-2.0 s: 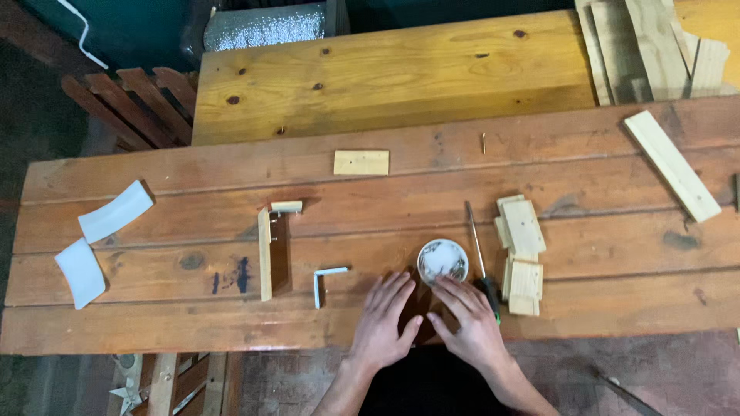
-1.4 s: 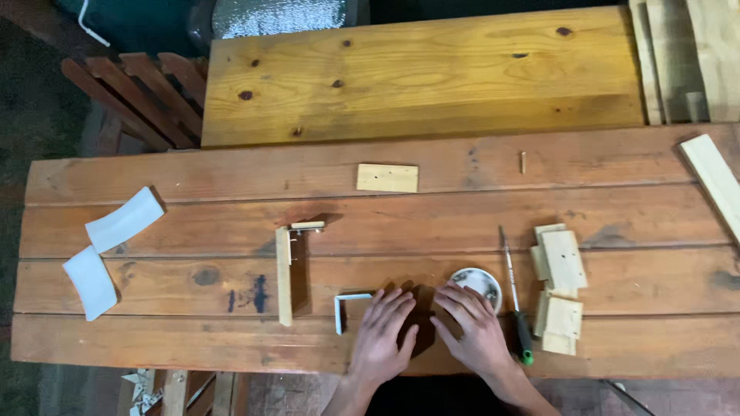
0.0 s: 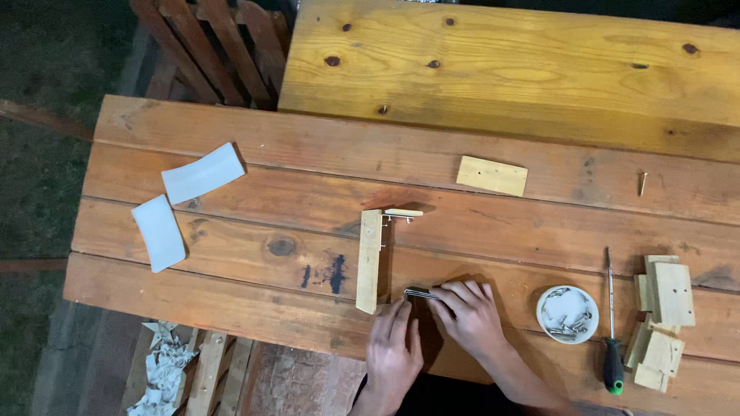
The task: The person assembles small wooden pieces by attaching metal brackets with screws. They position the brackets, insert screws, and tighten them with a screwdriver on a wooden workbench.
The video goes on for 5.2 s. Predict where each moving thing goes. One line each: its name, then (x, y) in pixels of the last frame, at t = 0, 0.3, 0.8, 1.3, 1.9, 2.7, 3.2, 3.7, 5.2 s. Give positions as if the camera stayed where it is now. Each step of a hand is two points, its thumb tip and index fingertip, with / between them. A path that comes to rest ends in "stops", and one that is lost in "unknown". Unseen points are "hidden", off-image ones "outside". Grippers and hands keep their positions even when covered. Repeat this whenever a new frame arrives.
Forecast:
small drilled wooden block: (663, 352) (663, 352) (663, 352) (663, 352) (657, 353) (508, 311) (516, 312) (521, 309) (524, 312)
left hand: (413, 319)/(408, 301) (434, 326)/(434, 308) (554, 353)/(542, 301) (658, 372)/(654, 330) (643, 370)/(640, 333) (493, 327)/(505, 299) (504, 326)/(511, 298) (512, 328)/(517, 299) (428, 305)/(439, 286)
right hand: (431, 299)/(431, 292) (443, 306)/(440, 290) (529, 336)/(542, 311) (634, 364)/(656, 351) (631, 364)/(662, 339) (494, 330)/(506, 300) (544, 319)/(543, 311) (565, 308)/(571, 303) (503, 320)/(502, 317)

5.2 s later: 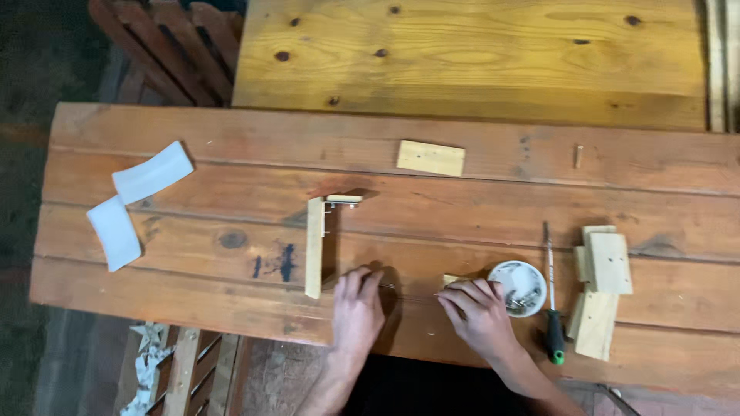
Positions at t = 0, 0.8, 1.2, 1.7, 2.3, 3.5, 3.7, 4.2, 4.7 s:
metal L-shaped bracket: hidden (375, 280) (404, 287) (449, 281) stops
small silver screw: (438, 297) hidden hidden hidden hidden (470, 284) stops
left hand: (369, 289)/(379, 270) (356, 284)/(358, 276) (394, 287)/(394, 281) (428, 305)/(450, 277) (465, 323)/(449, 267) (471, 328)/(472, 289) (467, 327)/(467, 288) (461, 326)/(466, 288) (459, 324)/(466, 288)
right hand: (441, 299)/(439, 296) (398, 290)/(397, 289) (423, 303)/(423, 298) (474, 289)/(474, 284) (474, 284)/(475, 283) (477, 292)/(476, 287) stops

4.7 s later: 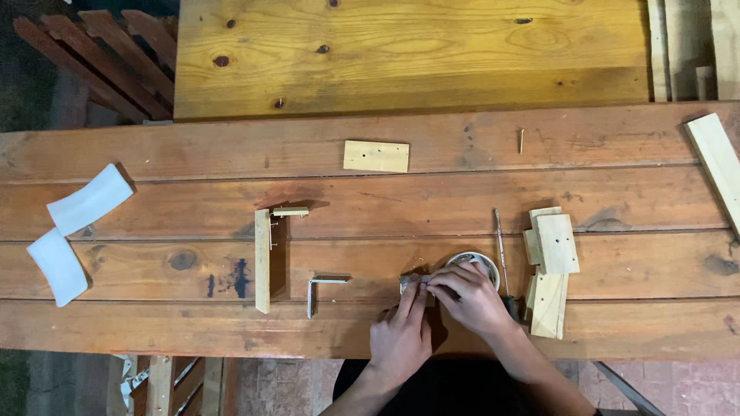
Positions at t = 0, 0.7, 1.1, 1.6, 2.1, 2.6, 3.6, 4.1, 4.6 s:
screwdriver with black and green handle: (508, 298) (508, 298) (508, 298) (508, 298) (508, 298) (508, 298) (508, 298) (508, 298) (488, 304)
right hand: (430, 286)/(429, 283) (428, 287)/(429, 284) (433, 285)/(428, 279) (430, 283)/(432, 274) (429, 285)/(428, 280) (431, 285)/(427, 277) (430, 288)/(432, 277) (492, 304)/(501, 293) (496, 338)/(477, 327)

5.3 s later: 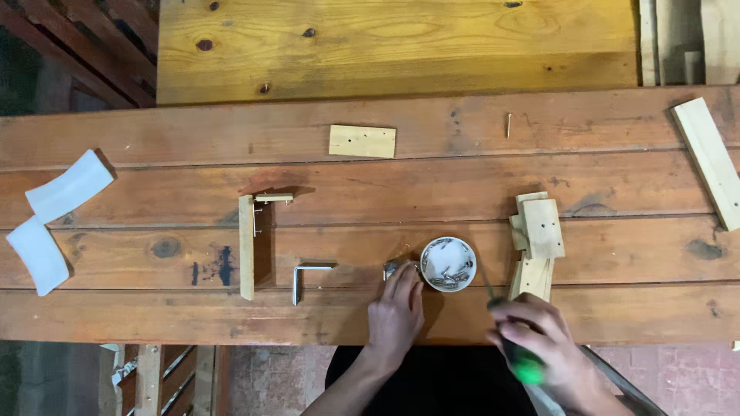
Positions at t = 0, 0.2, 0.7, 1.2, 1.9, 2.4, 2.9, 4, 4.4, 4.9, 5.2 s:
screwdriver with black and green handle: (497, 305) (486, 313) (472, 298) (476, 296) (451, 296) (445, 295) (442, 298) (448, 298) (443, 302) stops
right hand: (484, 336)/(496, 328) (491, 339)/(514, 327) (475, 319)/(493, 300) (483, 314)/(499, 296) (457, 322)/(459, 286) (461, 318)/(461, 295) (484, 335)/(460, 302) (452, 334)/(461, 300) (454, 329)/(448, 301) (460, 333)/(448, 309) (448, 340)/(446, 302)

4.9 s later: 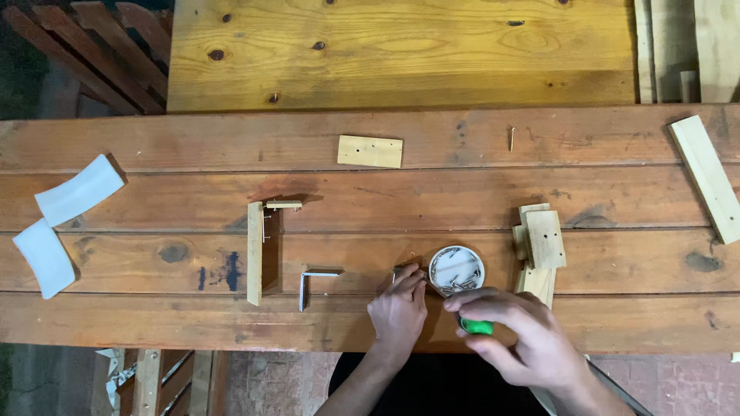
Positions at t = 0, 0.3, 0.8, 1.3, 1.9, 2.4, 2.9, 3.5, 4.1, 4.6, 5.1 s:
right hand: (471, 339)/(459, 316) (459, 346)/(458, 309) (470, 342)/(468, 313) (465, 339)/(459, 315) (462, 349)/(464, 317) (448, 345)/(459, 314) (467, 342)/(463, 312) (449, 332)/(483, 306) (485, 334)/(475, 307) (468, 331)/(474, 303) (482, 342)/(469, 327)

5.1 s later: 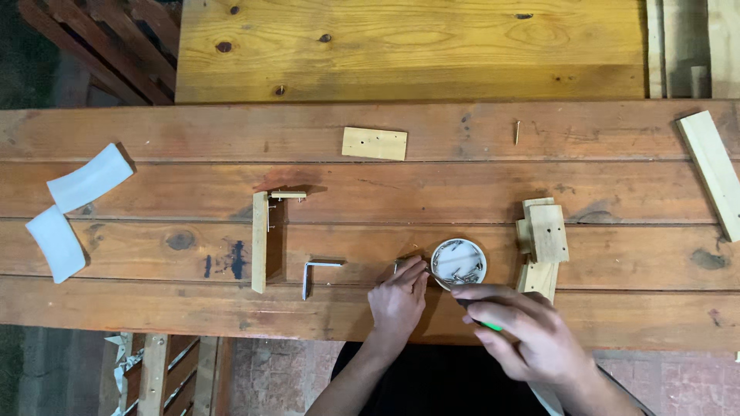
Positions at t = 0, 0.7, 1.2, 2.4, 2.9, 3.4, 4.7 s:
screwdriver with black and green handle: (462, 300) (458, 308) (452, 296) (465, 291) (480, 294) (498, 269) (504, 264)
left hand: (422, 272)/(425, 265) (421, 273)/(424, 266) (423, 272)/(424, 265) (424, 272)/(424, 265) (429, 274)/(420, 262) (428, 269)/(423, 263) (410, 302)/(418, 295)
right hand: (479, 330)/(467, 315) (448, 329)/(464, 312) (453, 332)/(464, 298) (461, 294)/(482, 289) (474, 322)/(502, 291) (474, 310)/(472, 298) (447, 274)/(449, 276)

